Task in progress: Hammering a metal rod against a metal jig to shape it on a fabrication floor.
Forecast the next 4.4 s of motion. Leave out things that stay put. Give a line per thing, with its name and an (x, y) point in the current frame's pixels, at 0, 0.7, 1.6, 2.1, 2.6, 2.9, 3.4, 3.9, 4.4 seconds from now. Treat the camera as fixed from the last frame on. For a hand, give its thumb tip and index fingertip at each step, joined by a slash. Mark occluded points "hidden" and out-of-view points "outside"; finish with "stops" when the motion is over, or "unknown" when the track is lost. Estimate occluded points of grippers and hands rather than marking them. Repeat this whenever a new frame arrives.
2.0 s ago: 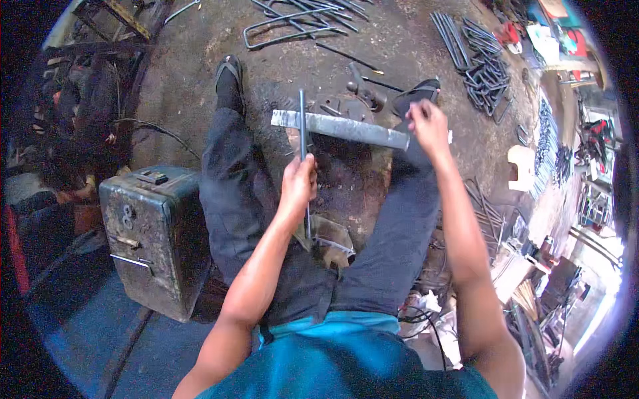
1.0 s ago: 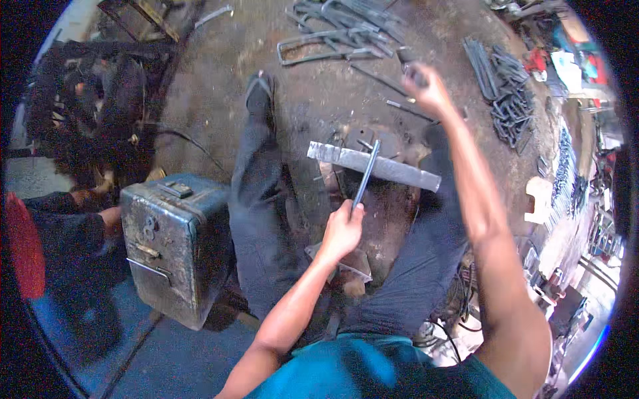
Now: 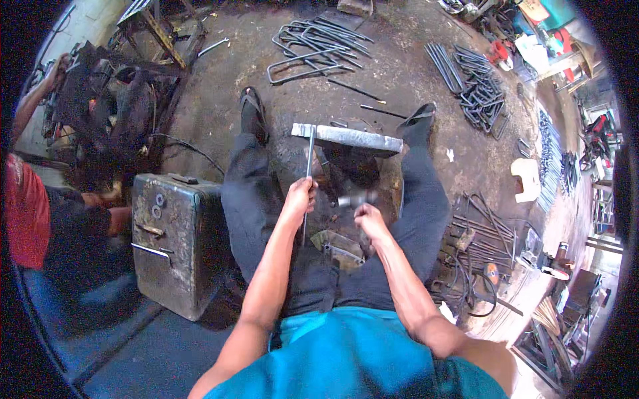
straight steel rod: (309, 180) (333, 185) (346, 182) (350, 183) (357, 182) stops
ball-peen hammer: (359, 204) (387, 165) (399, 172) (404, 156) hidden (388, 158) (475, 93) (384, 160) (553, 85)
left hand: (309, 177)/(316, 188) (338, 179)/(341, 191) (349, 178)/(351, 197) (355, 181)/(351, 192) (363, 180)/(359, 189) (361, 193)/(355, 201) (359, 176)/(364, 191) (361, 178)/(361, 197) (359, 179)/(364, 193)
right hand: (358, 220)/(357, 215) (390, 165)/(379, 183) (382, 167)/(389, 180) (390, 160)/(398, 163) unknown

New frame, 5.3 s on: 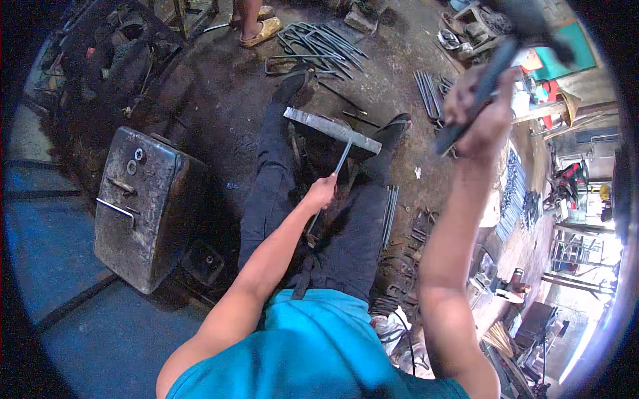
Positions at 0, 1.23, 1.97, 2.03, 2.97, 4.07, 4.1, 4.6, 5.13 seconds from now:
ball-peen hammer: (494, 75) (382, 150) (517, 125) (457, 130) (437, 125) (362, 155) (366, 150) (551, 95) (398, 136)
right hand: (514, 77)/(471, 84) (375, 159)/(380, 166) (523, 142)/(473, 120) (456, 142)/(423, 145) (425, 140)/(412, 139) (366, 151)/(364, 172) (370, 148)/(366, 171) unknown

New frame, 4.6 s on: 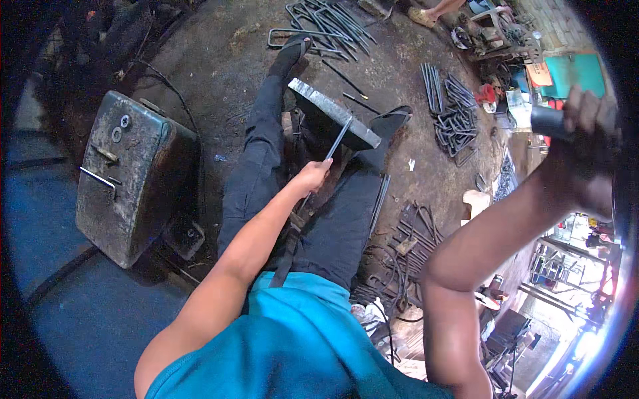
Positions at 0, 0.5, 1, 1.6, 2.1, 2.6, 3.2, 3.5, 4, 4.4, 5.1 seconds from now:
straight steel rod: (324, 164) (332, 166) (325, 167) (330, 165) (323, 171) (305, 179) (303, 171) (314, 176) (296, 183) (294, 180) (284, 163)
ball-peen hammer: (579, 125) (402, 127) (549, 154) (506, 103) (358, 149) (346, 173) (327, 177) (311, 183) (311, 190) stops
left hand: (331, 158)/(326, 175) (337, 157)/(333, 174) (331, 161)/(325, 175) (335, 156)/(331, 172) (328, 168)/(323, 183) (309, 178)/(305, 187) (299, 175)/(298, 190) (310, 183)/(305, 194) (299, 184)/(289, 183) (297, 184)/(287, 183) (290, 169)/(287, 175)

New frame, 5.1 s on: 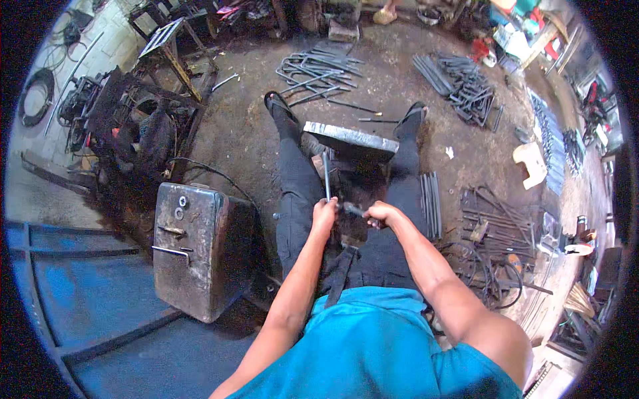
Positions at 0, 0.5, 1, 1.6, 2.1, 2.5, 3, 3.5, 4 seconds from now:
straight steel rod: (327, 196) (332, 174) (337, 168) (323, 159) (323, 160) (325, 164) stops
ball-peen hammer: (359, 212) (517, 156) (496, 136) (390, 146) (451, 54) (405, 110) (390, 144) (405, 135) (440, 60)
left hand: (335, 198)/(335, 205) (333, 170)/(338, 180) (342, 166)/(331, 177) (324, 160)/(312, 166) (329, 161)/(317, 164) (330, 165)/(318, 167) (332, 166)/(322, 167) stops
right hand: (363, 214)/(366, 219) (501, 207)/(496, 172) (483, 162)/(481, 160) (380, 150)/(386, 152) (433, 71)/(435, 66) (395, 117)/(407, 119) (378, 154)/(387, 152) (389, 158)/(394, 150) (406, 102)/(415, 82)

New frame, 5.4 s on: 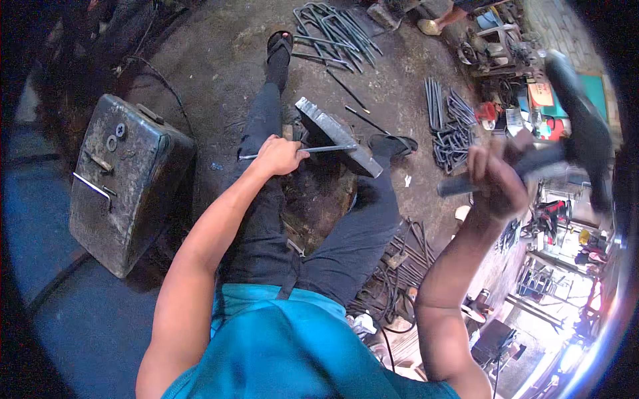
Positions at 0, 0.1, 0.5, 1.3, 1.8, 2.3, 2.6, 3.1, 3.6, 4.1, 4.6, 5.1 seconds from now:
ball-peen hammer: (534, 163) (531, 183) (404, 165) (466, 182) (386, 185) (493, 208) (394, 174) (498, 241) (456, 234) (501, 199) (424, 167) (408, 178)
left hand: (306, 152)/(299, 148) (306, 153)/(299, 151) (304, 163)/(291, 162) (308, 160)/(293, 162) (307, 165)/(293, 164) (308, 162)/(296, 162) (300, 166)/(291, 162) (306, 163)/(285, 160) (313, 157)/(296, 153) (312, 157)/(295, 158) (312, 156)/(293, 160) (315, 154)/(296, 163)
right hand: (487, 166)/(502, 152) (468, 181)/(486, 166) (385, 187)/(398, 178) (428, 198)/(445, 180) (366, 203)/(376, 198) (434, 208)/(454, 190) (374, 189)/(382, 184) (464, 250)/(477, 230) (421, 247)/(435, 233) (439, 197)/(461, 179) (406, 181)/(415, 173) (391, 187)/(398, 182)

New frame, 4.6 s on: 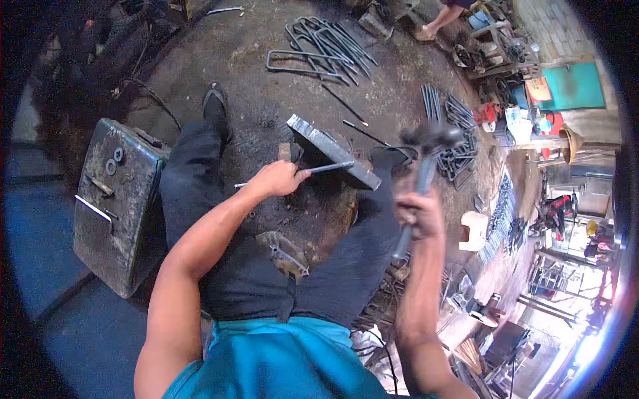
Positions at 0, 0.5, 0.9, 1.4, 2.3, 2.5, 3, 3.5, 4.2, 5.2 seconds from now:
straight steel rod: (298, 174) (302, 174) (296, 166) (300, 175) (306, 176) (301, 179) (309, 168) (298, 177) (317, 171) (319, 166)
ball-peen hammer: (422, 180) (407, 191) (481, 153) (374, 184) (598, 202) (449, 194) (427, 175) (591, 199) (467, 191) (429, 204)
left hand: (309, 174)/(290, 178) (311, 171)/(293, 180) (305, 166)/(296, 171) (305, 178)/(296, 181) (313, 176)/(304, 181) (311, 178)/(301, 183) (308, 170)/(300, 176) (311, 177)/(297, 184) (327, 170)/(318, 174) (321, 167)/(319, 176)
right hand: (404, 196)/(414, 186) (390, 203)/(397, 196) (457, 173)/(463, 150) (367, 195)/(374, 192) (593, 225)/(601, 206) (388, 199)/(397, 190) (413, 193)/(422, 188) (583, 217)/(581, 190) (454, 222)/(458, 203) (418, 226)/(424, 226)

